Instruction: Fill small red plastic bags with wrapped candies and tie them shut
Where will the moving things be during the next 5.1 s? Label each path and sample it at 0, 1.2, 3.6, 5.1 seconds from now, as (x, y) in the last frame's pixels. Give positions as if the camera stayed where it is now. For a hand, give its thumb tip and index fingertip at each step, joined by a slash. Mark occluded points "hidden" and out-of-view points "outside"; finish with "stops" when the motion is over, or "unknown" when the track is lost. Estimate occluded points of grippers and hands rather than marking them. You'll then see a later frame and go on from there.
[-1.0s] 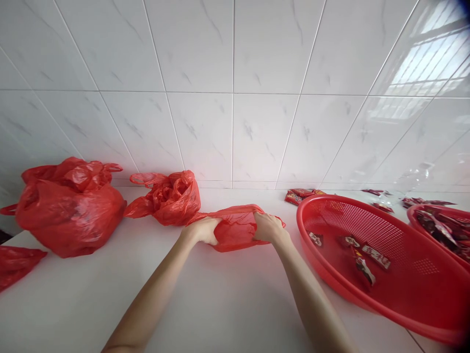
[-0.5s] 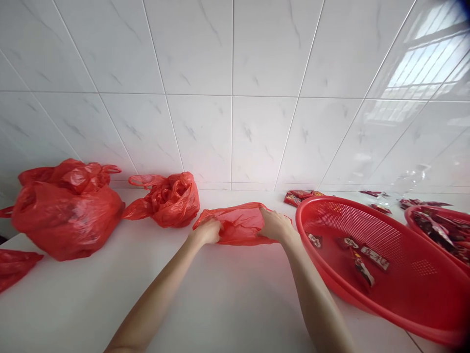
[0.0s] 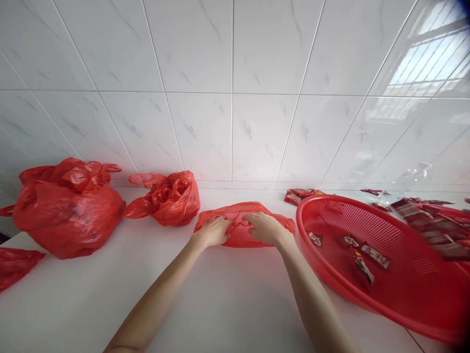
right hand: (257, 230)/(249, 230) (264, 225)/(253, 220) (265, 229)/(255, 228) (256, 246)/(257, 245)

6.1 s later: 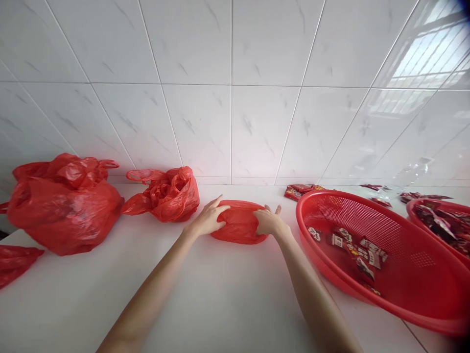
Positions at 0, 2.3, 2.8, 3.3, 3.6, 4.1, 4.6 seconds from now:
small red plastic bag: (239, 223) (256, 229) (256, 228) (255, 228) (253, 228) (251, 238) (250, 241)
handful of wrapped candies: (359, 250) hidden hidden (361, 219) (299, 201) (243, 221) (240, 235)
left hand: (223, 222)/(230, 208) (245, 229)/(247, 228) (244, 229)/(247, 230) (243, 228)/(246, 230) (243, 234)/(248, 231) (228, 237)/(230, 226) (219, 229)/(229, 217)

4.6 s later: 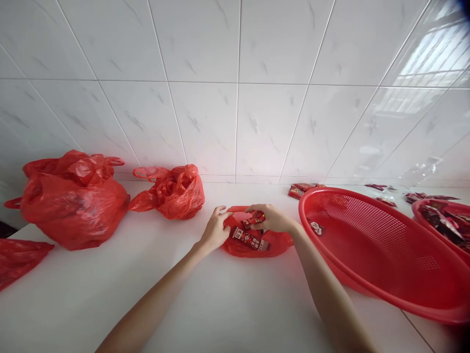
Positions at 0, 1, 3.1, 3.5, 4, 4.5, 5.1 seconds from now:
small red plastic bag: (256, 238) (255, 237) (243, 224) (243, 223) (250, 224) (244, 232) (244, 223)
handful of wrapped candies: (250, 232) (243, 214) stops
left hand: (224, 226)/(234, 215) (243, 217)/(250, 214) (210, 191)/(216, 193) (205, 189)/(213, 193) (237, 219)/(245, 222) unknown
right hand: (252, 227)/(246, 215) (247, 210)/(259, 215) (275, 235)/(257, 219) (269, 228)/(260, 209) (268, 222)/(261, 207) (274, 237)/(259, 229) (277, 227)/(270, 215)

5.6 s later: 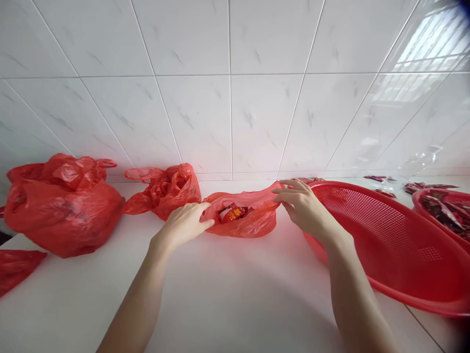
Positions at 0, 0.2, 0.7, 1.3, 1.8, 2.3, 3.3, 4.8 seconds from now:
small red plastic bag: (242, 216) (243, 214) (244, 216) (243, 220) (245, 220) (240, 216) (244, 223) (239, 261)
left hand: (212, 220)/(212, 208) (213, 212)/(212, 204) (223, 215)/(227, 205) (234, 215)/(230, 211) (227, 220)/(220, 215) (207, 204)/(216, 194) (232, 218)/(237, 209) (230, 248)/(232, 245)
right hand: (290, 202)/(275, 204) (290, 202)/(283, 211) (277, 222)/(268, 220) (264, 229)/(262, 231) (269, 230)/(262, 227) (279, 225)/(264, 222) (271, 238)/(285, 244) (262, 242)/(260, 242)

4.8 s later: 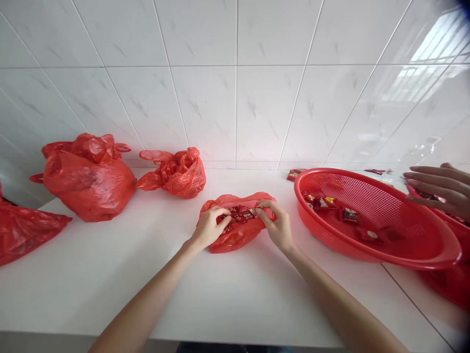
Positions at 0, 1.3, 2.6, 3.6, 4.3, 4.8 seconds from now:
long dark red candy packet: (246, 214) (244, 223) (243, 214) (244, 204) (245, 219) (244, 217)
left hand: (230, 216)/(232, 216) (229, 241)/(237, 219) (231, 225)/(230, 211) (227, 211)/(227, 211) (238, 226)/(242, 228) (238, 225)/(241, 229)
right hand: (258, 208)/(257, 211) (251, 229)/(248, 207) (261, 213)/(267, 213) (263, 212)/(261, 210) (258, 214)/(258, 221) (252, 220)/(249, 223)

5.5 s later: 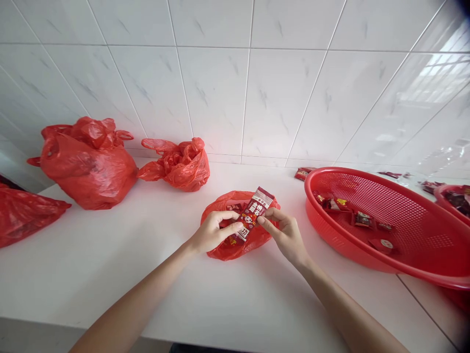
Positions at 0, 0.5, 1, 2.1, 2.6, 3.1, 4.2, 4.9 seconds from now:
small red plastic bag: (239, 227) (239, 227) (239, 227) (242, 223) (244, 224) (241, 234) (242, 244) (261, 236)
long dark red candy packet: (253, 215) (231, 223) (246, 219) (242, 225) (242, 226) hidden hidden hidden
left hand: (244, 224)/(248, 225) (232, 223)/(224, 235) (243, 220)/(248, 231) (238, 230)/(237, 211) (210, 201)/(219, 192) (187, 171)/(194, 160) (236, 156)/(233, 146) (235, 191)/(251, 180)
right hand: (260, 217)/(257, 221) (261, 217)/(254, 212) (266, 213)/(261, 221) (264, 219)/(258, 213) (304, 197)/(299, 189) (302, 191)/(294, 171) unknown

